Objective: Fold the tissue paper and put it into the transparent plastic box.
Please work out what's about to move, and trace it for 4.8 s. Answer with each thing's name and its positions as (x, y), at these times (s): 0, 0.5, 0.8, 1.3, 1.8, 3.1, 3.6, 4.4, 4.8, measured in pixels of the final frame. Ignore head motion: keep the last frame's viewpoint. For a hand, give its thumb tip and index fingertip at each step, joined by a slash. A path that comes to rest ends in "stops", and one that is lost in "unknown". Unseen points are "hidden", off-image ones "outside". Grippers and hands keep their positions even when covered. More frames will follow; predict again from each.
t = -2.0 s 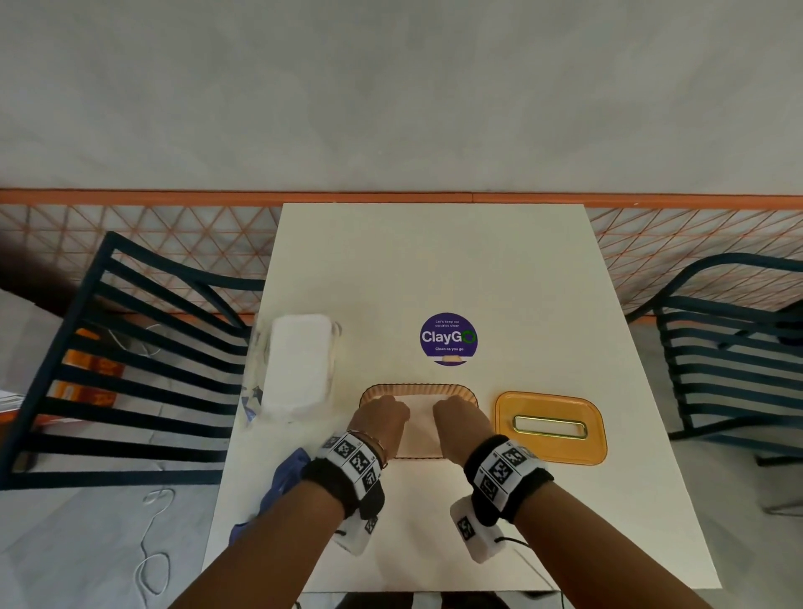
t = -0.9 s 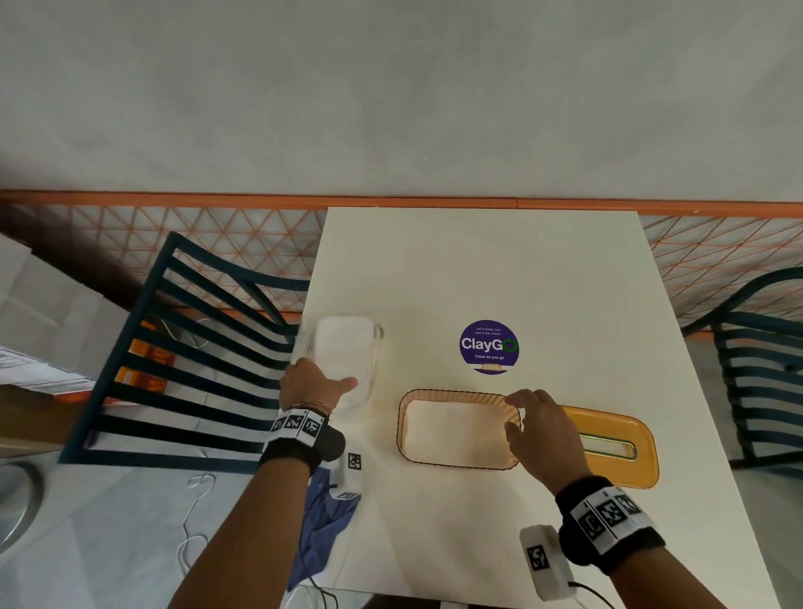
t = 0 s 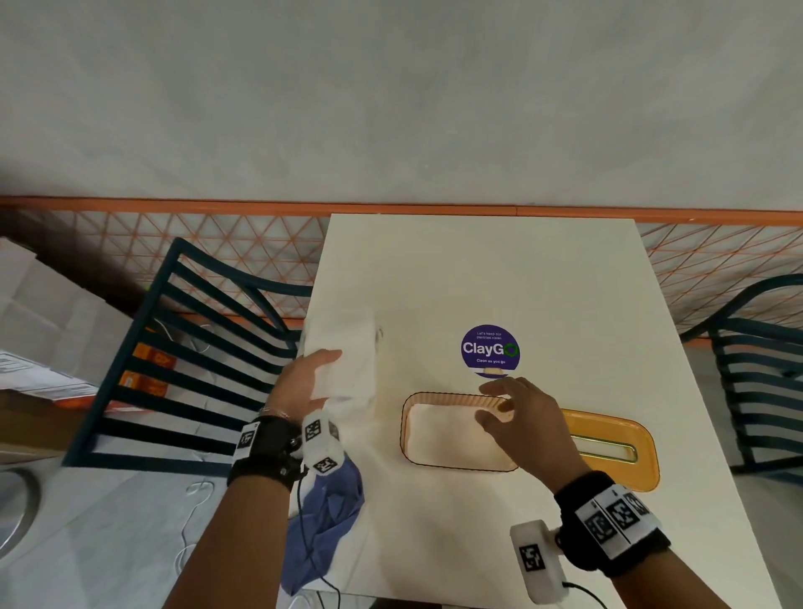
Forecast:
bunch of white tissue paper: (344, 355) (394, 357) (417, 356) (426, 367) (422, 365) (440, 419) (431, 438) (454, 448) (460, 446)
left hand: (346, 360)/(337, 351) (415, 380)/(424, 348) (431, 364)/(424, 334) (437, 372)/(431, 343) (437, 368)/(426, 339) (441, 418)/(445, 391) (413, 464)/(429, 395) (441, 414)/(482, 399) (463, 406)/(471, 413)
right hand: (477, 415)/(480, 390) (440, 393)/(452, 369) (467, 391)/(484, 365) (493, 384)/(497, 385) (473, 406)/(495, 387) (464, 464)/(507, 336) (496, 428)/(454, 407) (453, 438)/(438, 402) (475, 432)/(499, 379)

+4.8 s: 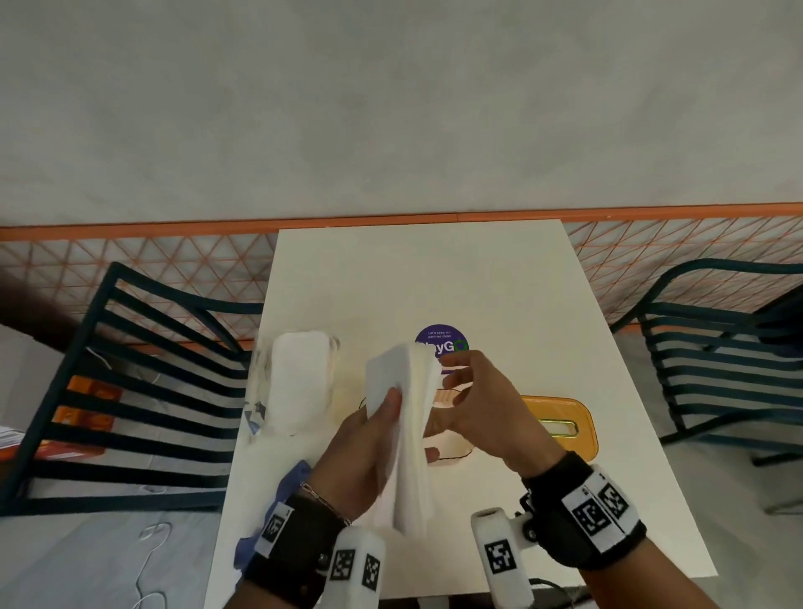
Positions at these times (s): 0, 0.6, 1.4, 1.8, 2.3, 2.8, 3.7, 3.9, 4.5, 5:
bunch of white tissue paper: (406, 431) (414, 414) (418, 426) (418, 426) (428, 424) (429, 427) (417, 427) (417, 427) (417, 427) hidden
bunch of white tissue paper: (300, 379) (300, 379) (300, 379) (300, 379) (300, 379) (300, 379) (300, 379) (300, 379) (300, 362) (363, 389)
left hand: (405, 391)/(419, 402) (395, 420)/(387, 389) (398, 422)/(385, 412) (394, 448)/(379, 410) (396, 418)/(398, 396) (412, 448)/(458, 421) (310, 392)/(271, 382) (316, 400)/(268, 386) (307, 379)/(288, 390) (345, 415)/(347, 393)
right hand: (420, 417)/(441, 366) (450, 391)/(446, 389) (447, 416)/(441, 407) (448, 411)/(452, 406) (459, 413)/(459, 396) (468, 407)/(462, 386) (469, 408)/(467, 394) (470, 409)/(469, 391) (473, 401)/(470, 383) (403, 392)/(396, 366)

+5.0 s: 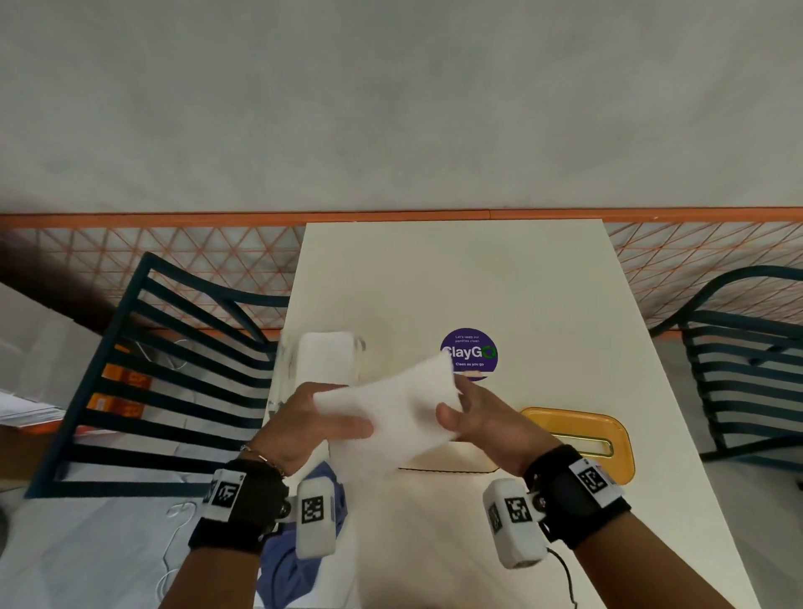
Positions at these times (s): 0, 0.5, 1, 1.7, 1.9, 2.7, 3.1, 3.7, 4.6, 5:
bunch of white tissue paper: (393, 416) (431, 429) (443, 427) (450, 439) (447, 442) (445, 434) (442, 435) (445, 432) (435, 432) (435, 432)
left hand: (370, 431)/(373, 405) (425, 426)/(415, 406) (441, 437)/(426, 410) (417, 445)/(429, 433) (417, 455)/(425, 420) (415, 423)/(416, 400) (416, 423)/(411, 392) (413, 443)/(433, 421) (334, 392)/(289, 374) (337, 375)/(329, 376)
right hand: (432, 410)/(423, 378) (449, 429)/(444, 412) (463, 450)/(463, 431) (487, 450)/(464, 440) (484, 462)/(464, 432) (480, 429)/(472, 413) (468, 427)/(463, 401) (474, 440)/(457, 418) (469, 441)/(456, 423) (444, 428)/(447, 394)

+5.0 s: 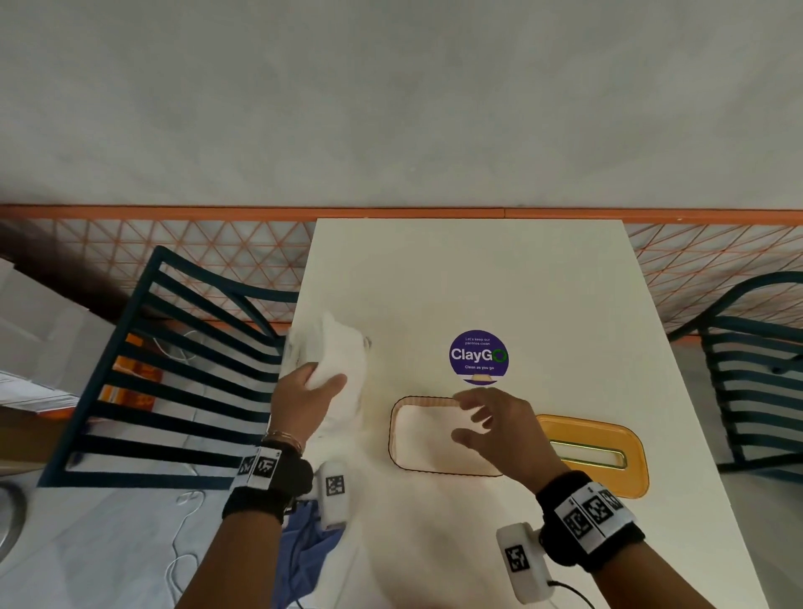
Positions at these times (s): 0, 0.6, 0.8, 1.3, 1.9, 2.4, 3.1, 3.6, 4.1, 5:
bunch of white tissue paper: (339, 364) (461, 415) (455, 431) (446, 438) (442, 432) (455, 432) (449, 431) (455, 436) (443, 437) (443, 437)
left hand: (344, 377)/(336, 377) (443, 433)/(438, 420) (443, 442)/(443, 420) (440, 453)/(434, 432) (449, 449)/(402, 364) (430, 447)/(432, 414) (421, 413)/(412, 382) (419, 420)/(412, 388) (421, 403)/(422, 394) (331, 387)/(302, 369)
right hand: (451, 436)/(455, 400) (484, 442)/(483, 398) (478, 433)/(492, 394) (466, 433)/(461, 422) (484, 441)/(460, 424) (484, 448)/(476, 416) (489, 427)/(491, 408) (487, 428)/(505, 410) (484, 437)/(474, 415) (479, 441)/(479, 416)

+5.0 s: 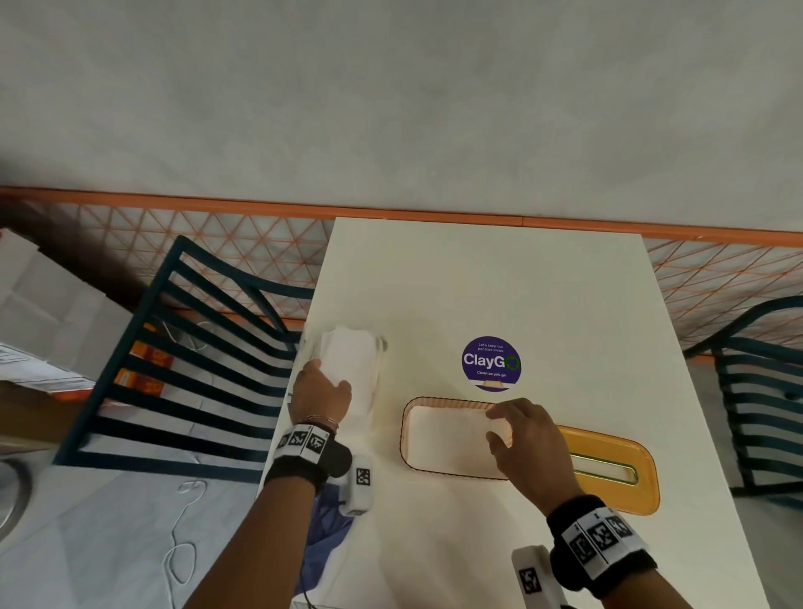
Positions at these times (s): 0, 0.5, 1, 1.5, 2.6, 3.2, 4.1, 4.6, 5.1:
bunch of white tissue paper: (348, 369) (348, 369) (367, 367) (459, 428) (475, 416) (469, 408) (476, 413) stops
left hand: (345, 384)/(316, 364) (353, 384)/(314, 368) (366, 372)/(356, 367) (439, 421)/(433, 382) (453, 414)/(455, 397) (436, 403)/(445, 384) (436, 403)/(453, 387) (441, 405)/(457, 388) (462, 419)/(457, 393)
right hand: (491, 447)/(492, 422) (481, 458)/(483, 416) (446, 431)/(466, 382) (479, 427)/(472, 409) (520, 416)/(524, 373) (542, 404)/(540, 380) (537, 400)/(539, 372) (548, 388)/(544, 394) (546, 405)/(549, 399)

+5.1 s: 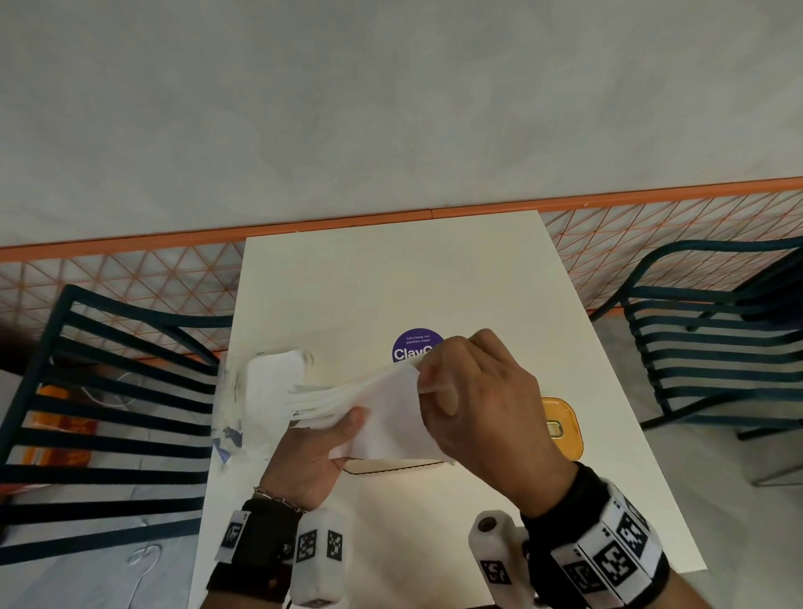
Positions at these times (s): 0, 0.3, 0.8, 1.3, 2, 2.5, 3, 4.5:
bunch of white tissue paper: (373, 412) (371, 415) (371, 414) (374, 420) (373, 421) (371, 422) (368, 423) (387, 433)
left hand: (369, 415)/(367, 391) (354, 416)/(361, 392) (354, 420)/(361, 385) (354, 427)/(366, 397) (346, 419)/(350, 395) (349, 419)/(351, 395) (343, 424)/(350, 394) (380, 437)/(361, 412)
right hand: (438, 384)/(436, 378) (431, 396)/(424, 389) (430, 403)/(438, 405) (435, 425)/(446, 415) (428, 394)/(429, 383) (422, 403)/(427, 397) (421, 423)/(428, 406) (405, 447)/(401, 415)

